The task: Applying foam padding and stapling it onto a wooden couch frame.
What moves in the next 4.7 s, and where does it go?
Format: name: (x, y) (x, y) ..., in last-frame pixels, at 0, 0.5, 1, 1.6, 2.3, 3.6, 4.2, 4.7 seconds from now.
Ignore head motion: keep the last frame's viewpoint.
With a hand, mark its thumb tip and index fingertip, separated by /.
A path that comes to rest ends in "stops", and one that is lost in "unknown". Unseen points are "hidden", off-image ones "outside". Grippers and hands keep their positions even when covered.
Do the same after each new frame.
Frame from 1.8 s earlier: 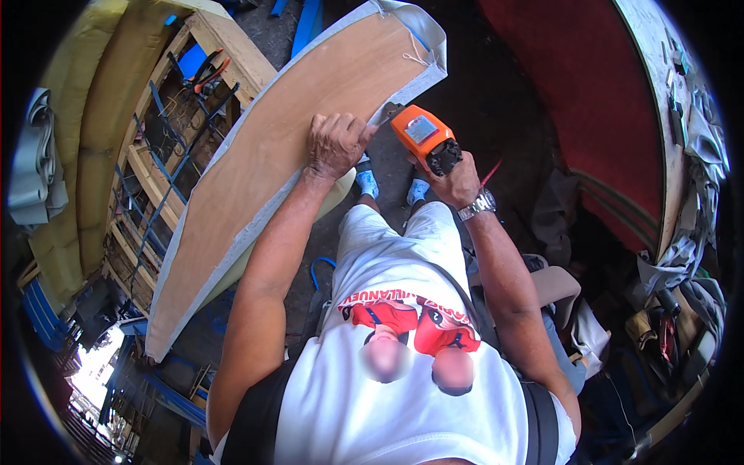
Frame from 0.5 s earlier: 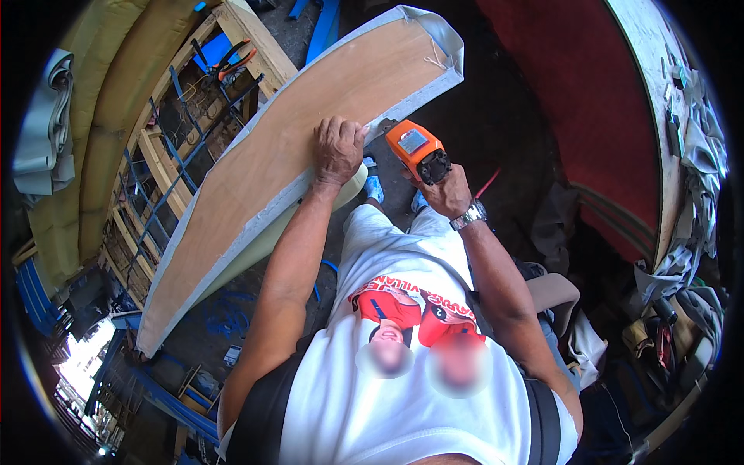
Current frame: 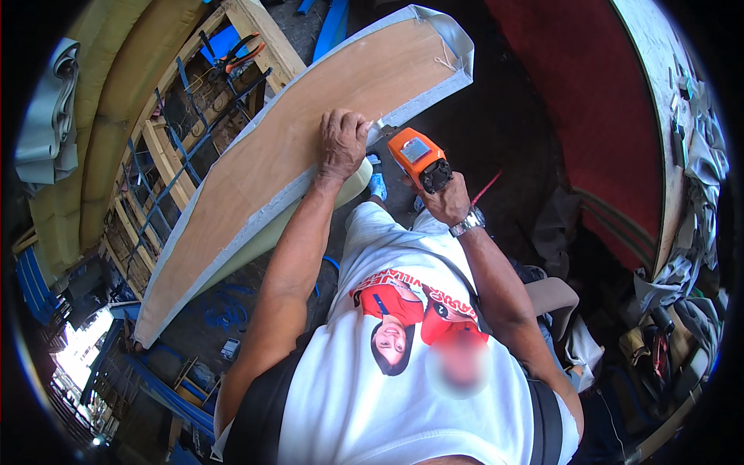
fabric-covered plywood panel: (288, 149) (284, 152) (260, 169) (278, 159) (267, 167) (293, 208) (296, 184) (275, 201)
orange pneumatic staple gun: (418, 159) (403, 166) (476, 181) (531, 163) hidden outside outside (214, 49)
left hand: (369, 125)/(360, 123) (345, 114)/(345, 113) (343, 116)/(337, 110) (381, 155)/(389, 163) (399, 101)/(398, 91) (423, 112)/(402, 166) (437, 123)/(416, 175) (441, 118)/(427, 174)
right hand: (412, 183)/(419, 180) (401, 190)/(408, 181) (471, 201)/(482, 191) (529, 181)/(535, 193) (511, 58)/(522, 64) (424, 3)/outside outside (246, 34)/(225, 39)

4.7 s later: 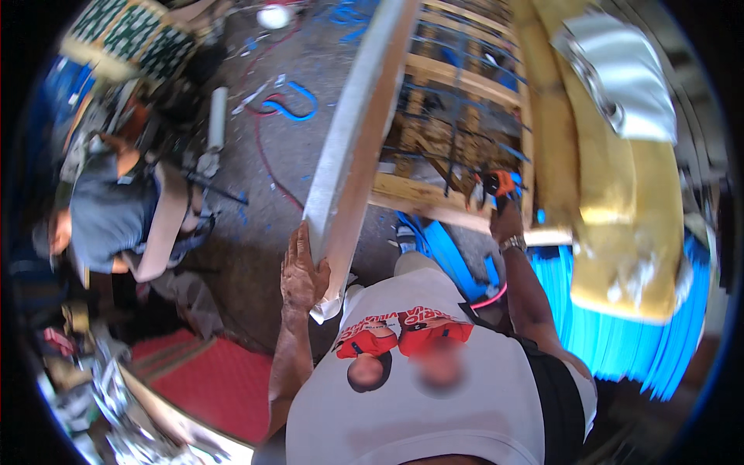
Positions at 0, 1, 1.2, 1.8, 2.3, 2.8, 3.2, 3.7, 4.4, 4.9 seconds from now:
fabric-covered plywood panel: (360, 128) (359, 123) (358, 109) (372, 94) (366, 98) (368, 91) (376, 84) (370, 92) (388, 78) (379, 92)
orange pneumatic staple gun: (500, 186) (494, 180) (503, 205) (503, 205) (503, 205) (503, 205) (503, 205) (503, 205) (503, 205) (495, 185)
left hand: (320, 262)/(294, 225) (327, 281)/(291, 266) (327, 281)/(291, 268) (311, 271)/(298, 273) (335, 95)/(352, 104) (348, 81)/(362, 92) (352, 96)/(347, 89) (348, 79)/(357, 84) (364, 95)/(354, 78) (363, 98)/(355, 74)
right hand: (492, 211)/(504, 198) (488, 202)/(502, 201) (452, 168)/(462, 169) (381, 57)/(378, 45) (370, 52)/(366, 48) (365, 51)/(365, 48) (369, 50)/(365, 47) (375, 54)/(367, 48) (413, 64)/(414, 52) (489, 218)/(510, 201)

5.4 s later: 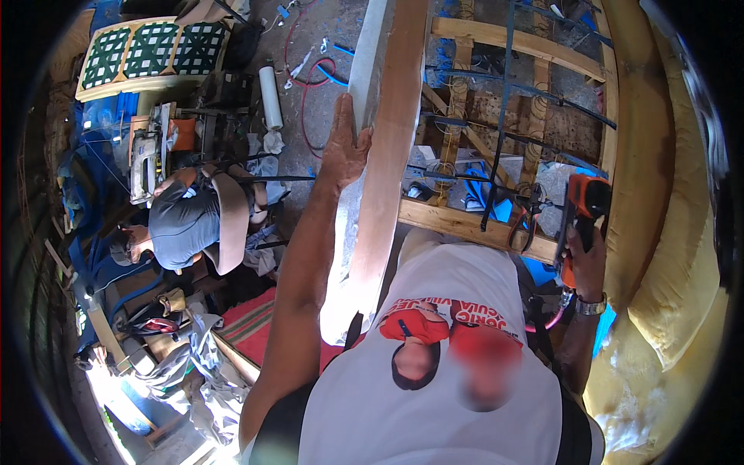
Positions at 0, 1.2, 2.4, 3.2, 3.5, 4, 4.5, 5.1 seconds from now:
fabric-covered plywood panel: (384, 99) (386, 108) (377, 112) (383, 118) (382, 119) (374, 126) (379, 163) (361, 210)
orange pneumatic staple gun: (587, 203) (418, 134) (407, 149) (415, 150) (415, 156) (433, 169) (434, 210) (410, 255)
left hand: (367, 131)/(342, 98) (375, 142)/(350, 96) (350, 146)/(330, 124) (368, 162)/(336, 123) (371, 166)/(335, 122) (361, 246)/(328, 199) (365, 286)/(326, 264) (330, 311)/(340, 282)
right hand: (567, 233)/(571, 233) (426, 169)/(424, 143) (412, 181)/(413, 163) (418, 181)/(414, 156) (417, 189)/(414, 164) (438, 198)/(445, 183) (448, 229)/(446, 215) (427, 269)/(430, 252)

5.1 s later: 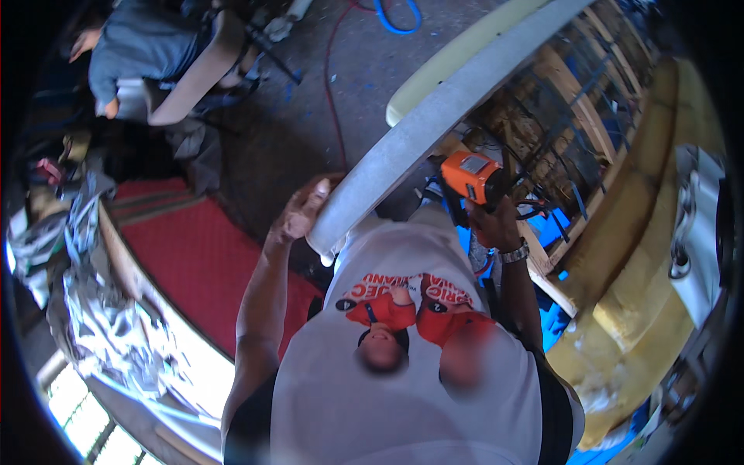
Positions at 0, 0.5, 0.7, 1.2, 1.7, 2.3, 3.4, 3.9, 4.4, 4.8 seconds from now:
fabric-covered plywood panel: (448, 110) (473, 106) (486, 109) (526, 83) (479, 78) (484, 82) (458, 88) (437, 89) (431, 98) (438, 94)
orange pneumatic staple gun: (472, 178) (461, 203) (455, 205) (456, 212) (421, 236) (397, 207) (425, 204) (439, 181) (424, 168) (428, 171)
left hand: (337, 199)/(341, 176) (382, 230)/(374, 168) (382, 232)/(374, 170) (391, 230)/(390, 173) (393, 215)/(401, 166) (358, 180)/(354, 121) (355, 176)/(342, 139) (356, 98)/(361, 112) (375, 99)/(380, 92) (371, 134)/(364, 95)
right hand: (466, 202)/(467, 189) (444, 224)/(451, 214) (439, 229)/(448, 217) (436, 231)/(449, 219) (396, 245)/(406, 245) (381, 231)/(397, 218) (414, 233)/(422, 219) (427, 205)/(432, 198) (410, 190)/(420, 180) (414, 193)/(422, 177)

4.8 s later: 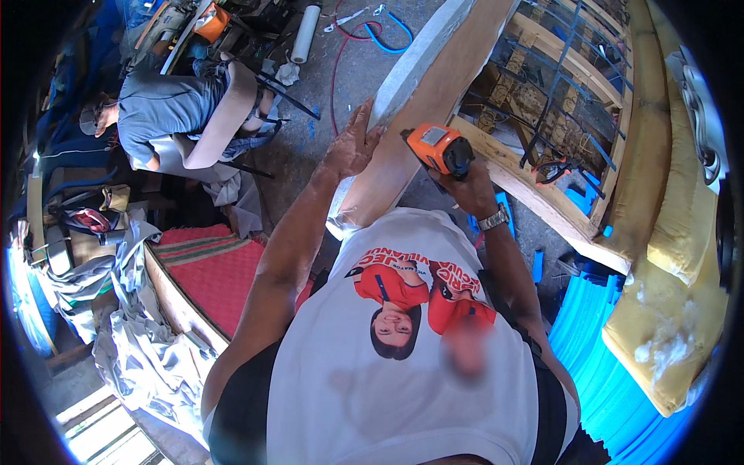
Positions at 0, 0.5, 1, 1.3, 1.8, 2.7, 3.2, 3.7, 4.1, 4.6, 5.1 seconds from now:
fabric-covered plywood panel: (428, 81) (429, 89) (417, 98) (414, 98) (461, 61) (465, 43) (469, 32) (488, 28) (492, 26) (486, 30) (486, 29)
orange pneumatic staple gun: (438, 150) (423, 147) (413, 170) (426, 190) (461, 211) (511, 114) (496, 71) (496, 78) (498, 82) (524, 63) (515, 64)
left hand: (379, 131)/(366, 100) (380, 145)/(366, 100) (345, 122)/(366, 124) (357, 137)/(368, 134) (393, 183)/(370, 140) (436, 33)/(448, 40) (447, 14)/(447, 24) (475, 26)/(461, 16) (481, 44)/(459, 19) (469, 48)/(459, 15) (468, 50)/(461, 14)
right hand: (430, 173)/(436, 159) (417, 172)/(421, 152) (407, 199)/(413, 179) (425, 219)/(434, 203) (451, 231)/(463, 225) (497, 134)/(501, 132) (493, 85)/(491, 91) (496, 93)/(498, 94) (500, 93)/(498, 100) (523, 78)/(520, 70) (511, 81)/(511, 67)

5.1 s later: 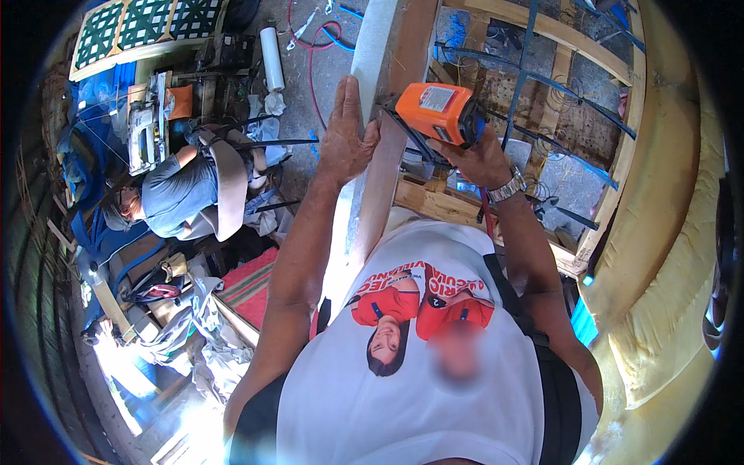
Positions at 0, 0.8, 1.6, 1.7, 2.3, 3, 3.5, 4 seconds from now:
fabric-covered plywood panel: (389, 76) (390, 79) (387, 86) (381, 84) (365, 122) (332, 169) (337, 178) (378, 156)
orange pneumatic staple gun: (438, 114) (435, 126) (426, 139) (429, 138) (418, 199) (426, 280) (384, 311) (380, 311)
left hand: (374, 122)/(348, 78) (391, 143)/(349, 81) (385, 161)/(345, 85) (380, 177)/(339, 106) (354, 289)/(322, 251) (353, 303)/(350, 275) (342, 299)/(355, 285) (331, 285)/(356, 278)
right hand: (432, 150)/(434, 121) (429, 162)/(431, 129) (427, 169)/(425, 138) (425, 174)/(426, 143) (407, 224)/(417, 213) (407, 258)/(418, 258) (399, 296)/(397, 286) (351, 305)/(379, 308)

